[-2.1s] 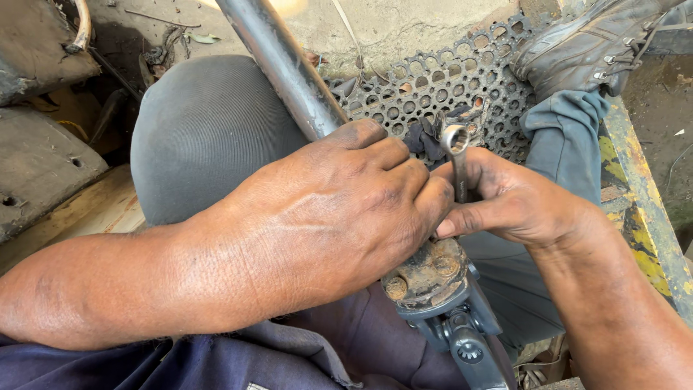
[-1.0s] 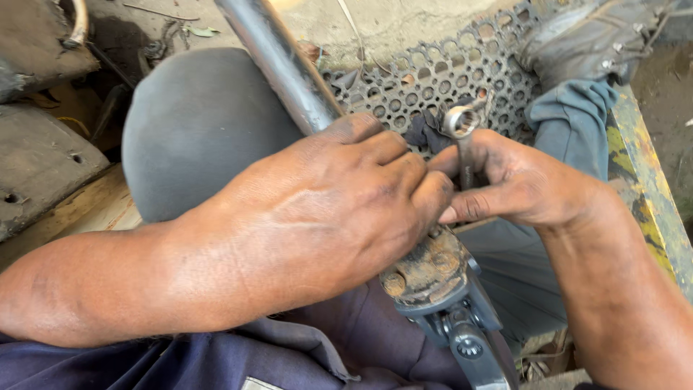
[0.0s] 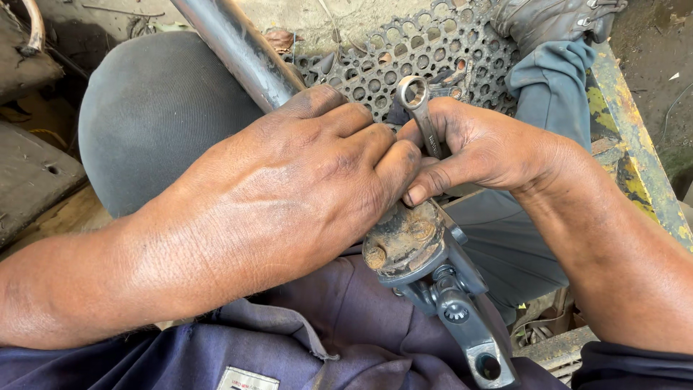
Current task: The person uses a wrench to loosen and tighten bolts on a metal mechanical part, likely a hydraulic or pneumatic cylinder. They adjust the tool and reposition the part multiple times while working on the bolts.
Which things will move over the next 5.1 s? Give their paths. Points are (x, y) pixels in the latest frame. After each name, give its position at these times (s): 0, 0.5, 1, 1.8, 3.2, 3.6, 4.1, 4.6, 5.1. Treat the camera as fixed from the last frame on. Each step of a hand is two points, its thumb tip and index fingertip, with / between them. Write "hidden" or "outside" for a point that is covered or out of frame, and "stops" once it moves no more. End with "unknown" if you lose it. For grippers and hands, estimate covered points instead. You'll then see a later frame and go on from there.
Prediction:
silver combination wrench: (431, 141) (442, 140) (444, 143) (515, 73) (453, 135) (493, 133) (487, 127) (442, 135) (549, 158)
metal drive shaft with flange and universal joint: (279, 90) (290, 96) (296, 98) (277, 93) stops
left hand: (368, 190)/(381, 141) (387, 195)/(375, 162) (394, 201)/(377, 177) (371, 200)/(364, 175) (380, 197)/(365, 176) (378, 199)/(363, 178) (378, 198)/(358, 181) (379, 203)/(369, 173) (384, 203)/(364, 181)
right hand: (412, 200)/(401, 186) (430, 194)/(409, 175) (432, 196)/(407, 154) (518, 67)/(481, 89) (469, 123)/(448, 125) (495, 128)/(472, 123) (516, 112)/(485, 124) (464, 114)/(440, 129) (556, 155)/(519, 157)

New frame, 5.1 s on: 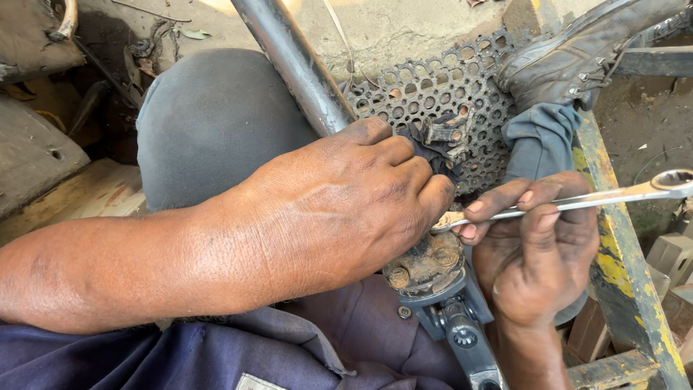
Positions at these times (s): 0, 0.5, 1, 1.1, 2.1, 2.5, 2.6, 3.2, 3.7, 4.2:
silver combination wrench: (563, 204) (456, 174) (548, 180) (536, 161) (463, 173) (535, 180) (551, 196) (448, 165) (573, 250) (462, 172)
left hand: (417, 225)/(401, 204) (412, 225)/(401, 201) (415, 225)/(404, 199) (417, 226)/(406, 200) (411, 224)/(407, 194) (410, 224)/(393, 205) (415, 225)/(400, 205) (417, 225)/(407, 202) (410, 226)/(399, 200) (413, 230)/(412, 192)
right hand: (570, 201)/(535, 200) (469, 158)/(447, 171) (571, 174)/(533, 187) (561, 156)/(526, 174) (484, 157)/(458, 169) (531, 187)/(499, 173) (556, 191)/(518, 197) (467, 154)/(437, 163) (583, 250)/(558, 228) (483, 153)/(458, 164)

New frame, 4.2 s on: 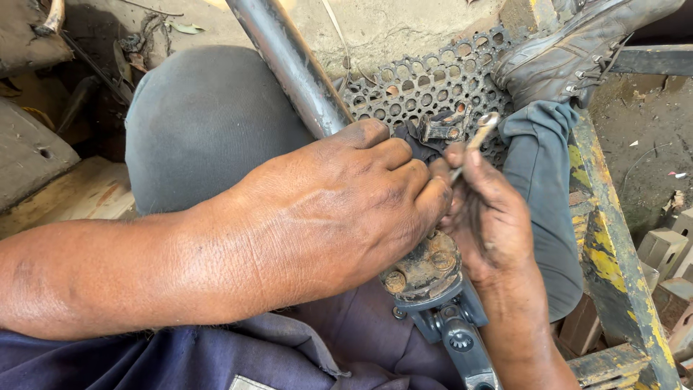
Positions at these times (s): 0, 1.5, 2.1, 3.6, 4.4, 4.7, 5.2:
silver combination wrench: (458, 171) (470, 179) (500, 175) (569, 215) (572, 202) (473, 174) (565, 179)
left hand: (410, 232)/(409, 193) (405, 244)/(404, 218) (407, 234)/(420, 199) (409, 238)/(401, 213) (406, 237)/(394, 215) (409, 235)/(402, 210) (410, 236)/(406, 206)
right hand: (480, 153)/(455, 164) (493, 163)/(465, 169) (530, 161)/(501, 170) (568, 215)/(530, 208) (595, 201)/(549, 198) (497, 160)/(472, 170) (586, 172)/(535, 187)

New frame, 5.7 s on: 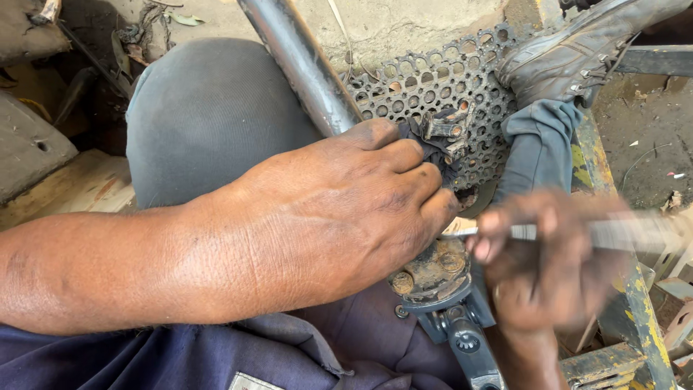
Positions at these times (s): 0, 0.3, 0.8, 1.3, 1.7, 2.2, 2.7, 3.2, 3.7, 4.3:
silver combination wrench: (568, 232) (516, 178) (483, 174) (550, 171) (477, 176) (570, 155) (448, 170) (444, 171) (552, 166) (565, 203)
left hand: (413, 238)/(404, 210) (417, 235)/(418, 202) (409, 238)/(407, 209) (416, 237)/(399, 212) (411, 243)/(410, 207) (416, 237)/(412, 209) (396, 241)/(396, 215) (403, 240)/(414, 201) (409, 238)/(402, 212) (409, 234)/(396, 211)
right hand: (574, 206)/(532, 200) (561, 162)/(521, 185) (514, 154)/(484, 166) (584, 163)/(540, 186) (506, 153)/(476, 169) (599, 148)/(553, 169) (469, 146)/(440, 161) (459, 158)/(431, 157) (578, 154)/(543, 164) (535, 186)/(521, 181)

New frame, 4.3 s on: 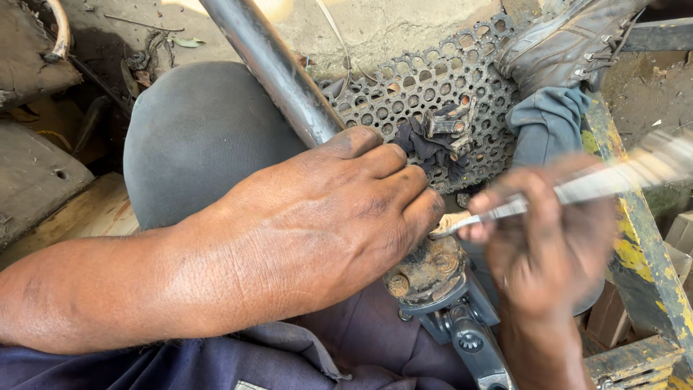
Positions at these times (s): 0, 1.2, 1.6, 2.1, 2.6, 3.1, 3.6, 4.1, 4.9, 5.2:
silver combination wrench: (563, 195) (563, 216) (467, 171) (479, 187) (461, 175) (462, 173) (455, 172) (472, 138) (521, 170) (487, 174)
metal drive shaft with flange and universal joint: (322, 128) (322, 128) (321, 127) (323, 127) (336, 133) (336, 130) (339, 134) (336, 133) (322, 128) (321, 127)
left hand: (402, 237)/(389, 215) (405, 242)/(396, 214) (411, 240)/(407, 208) (410, 240)/(416, 195) (411, 242)/(403, 205) (414, 243)/(400, 208) (419, 246)/(399, 213) (411, 243)/(411, 200) (400, 243)/(401, 207) (401, 241)/(393, 216)
right hand: (531, 179)/(518, 175) (560, 205)/(537, 198) (488, 151)/(466, 162) (455, 226)/(439, 227) (461, 236)/(448, 224) (463, 226)/(435, 204) (453, 218)/(420, 192) (460, 188)/(451, 186) (576, 146)/(526, 183) (527, 142)/(492, 162)

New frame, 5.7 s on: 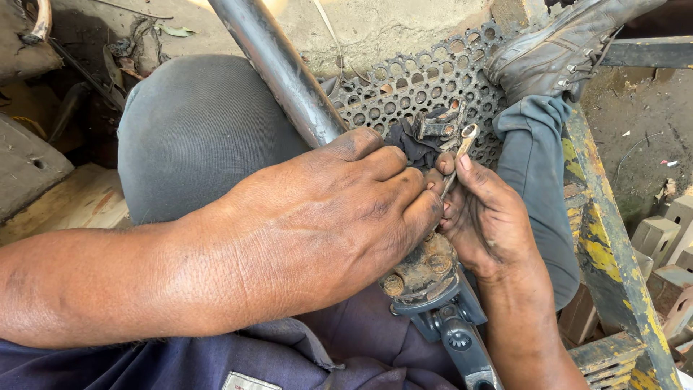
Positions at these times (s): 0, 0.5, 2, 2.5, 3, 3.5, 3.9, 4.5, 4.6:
silver combination wrench: (450, 179) (570, 246) (563, 217) (539, 205) (562, 196) (516, 186) (543, 177) (556, 231) (560, 197)
left hand: (398, 245)/(398, 208) (393, 238)/(387, 210) (398, 235)/(394, 205) (389, 246)/(379, 221) (398, 238)/(398, 202) (390, 242)/(383, 211) (394, 242)/(382, 216) (404, 243)/(393, 210) (401, 241)/(389, 213)
right hand: (471, 159)/(446, 167) (560, 254)/(536, 236) (633, 220)/(568, 212) (569, 199)/(523, 210) (624, 184)/(560, 203) (541, 179)/(503, 192) (587, 169)/(543, 192) (605, 238)/(559, 228) (597, 196)/(551, 204)

